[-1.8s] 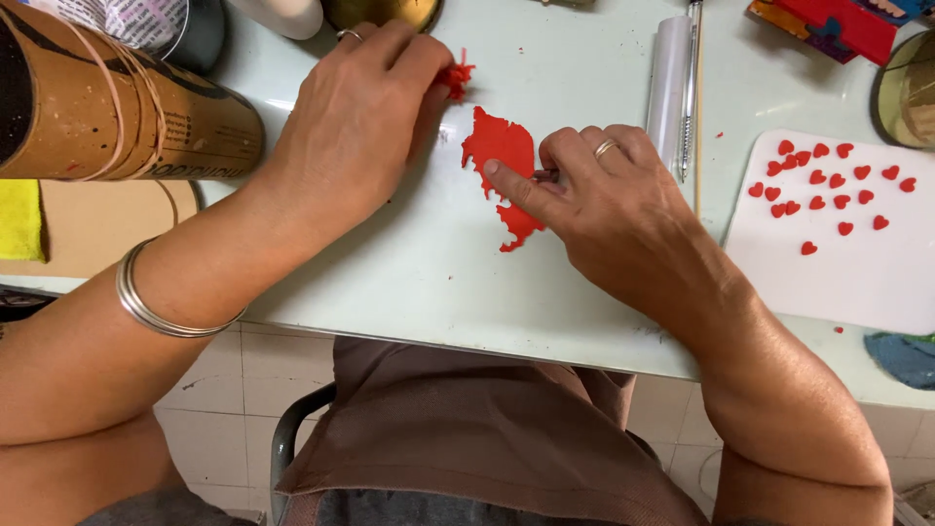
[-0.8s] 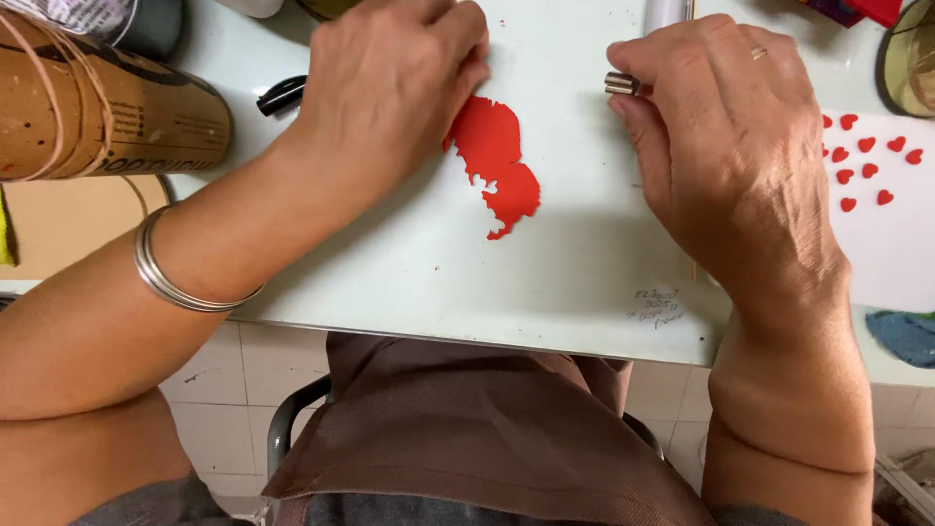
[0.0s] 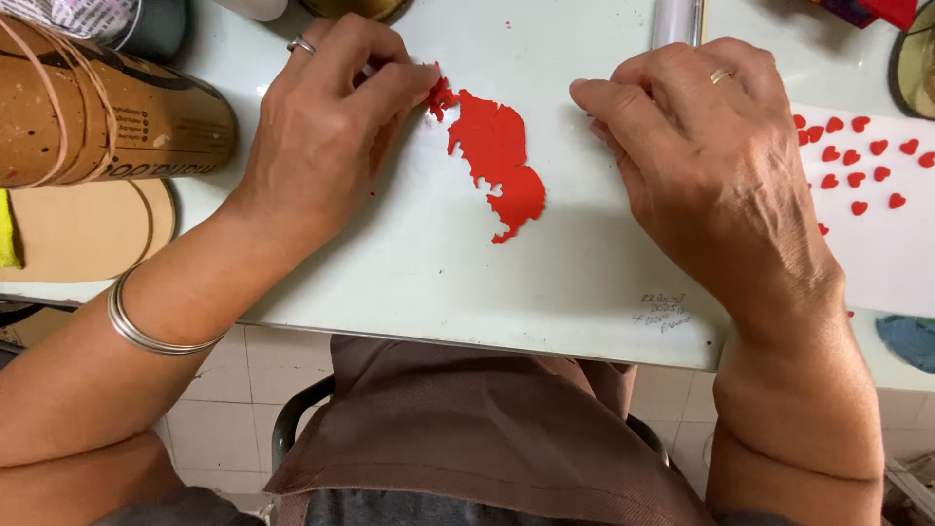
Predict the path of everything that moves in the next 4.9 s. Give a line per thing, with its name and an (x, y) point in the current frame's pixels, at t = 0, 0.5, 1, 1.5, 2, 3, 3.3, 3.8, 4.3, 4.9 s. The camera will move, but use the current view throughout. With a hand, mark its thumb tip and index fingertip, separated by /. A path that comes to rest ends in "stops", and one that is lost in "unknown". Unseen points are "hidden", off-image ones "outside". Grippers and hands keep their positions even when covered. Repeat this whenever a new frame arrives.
flat red clay sheet: (497, 161) (497, 161) (502, 164) (604, 83) (547, 167) (547, 151) stops
clump of red clay scraps: (437, 96) (442, 91) (433, 88) (423, 84) (414, 80) stops
left hand: (413, 78)/(428, 72) (409, 111)/(442, 61) (481, 169)/(472, 96) (566, 122)/(550, 140) (498, 207)/(489, 171) (495, 177)/(501, 135) (497, 178)/(484, 142) (491, 177)/(485, 144) (505, 185)/(488, 147) (498, 185)/(503, 147)
right hand: (618, 90)/(590, 90) (637, 84)/(620, 103) (632, 91)/(609, 111) (701, 43)/(684, 55) (616, 94)/(604, 86) (504, 167)/(494, 166) (495, 177)/(484, 167) (495, 165)/(481, 166) (514, 159)/(489, 172) (538, 166)/(529, 157)

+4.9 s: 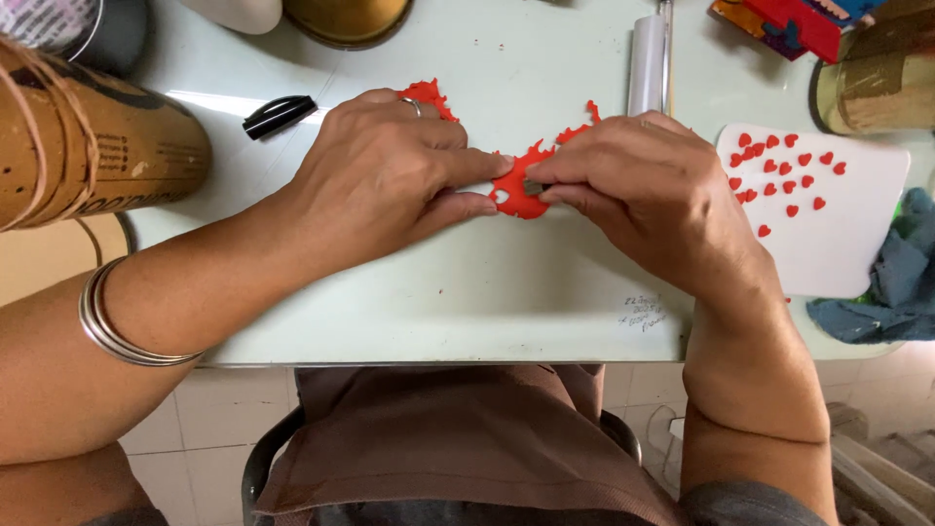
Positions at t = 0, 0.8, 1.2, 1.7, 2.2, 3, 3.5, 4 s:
small metal clay cutter: (535, 186) (523, 226) hidden hidden hidden (528, 222) (524, 193) (522, 191)
left hand: (502, 205)/(501, 167) (510, 246)/(531, 217) (483, 442)/(523, 425) (423, 369)/(394, 383) (448, 388)/(397, 381) (507, 228)/(529, 209) (501, 231)/(512, 181) (502, 198)/(516, 175)
right hand: (549, 187)/(537, 179) (543, 240)/(548, 223) (633, 390)/(665, 350) (586, 377)/(583, 349) (602, 397)/(563, 363) (541, 235)/(543, 206) (524, 207)/(529, 178) (531, 205)/(535, 180)

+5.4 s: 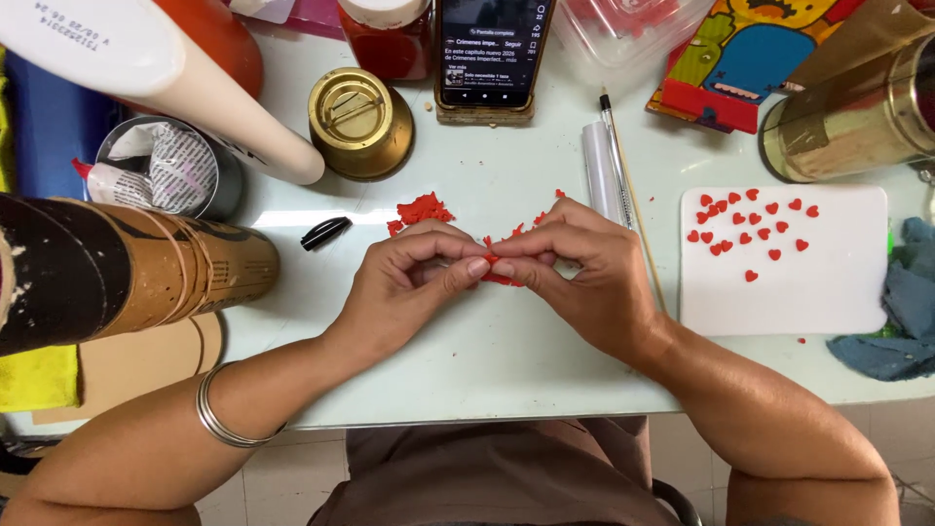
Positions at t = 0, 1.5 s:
left hand: (484, 267)/(488, 257) (502, 291)/(509, 268)
right hand: (499, 257)/(496, 244) (730, 219)/(742, 214)

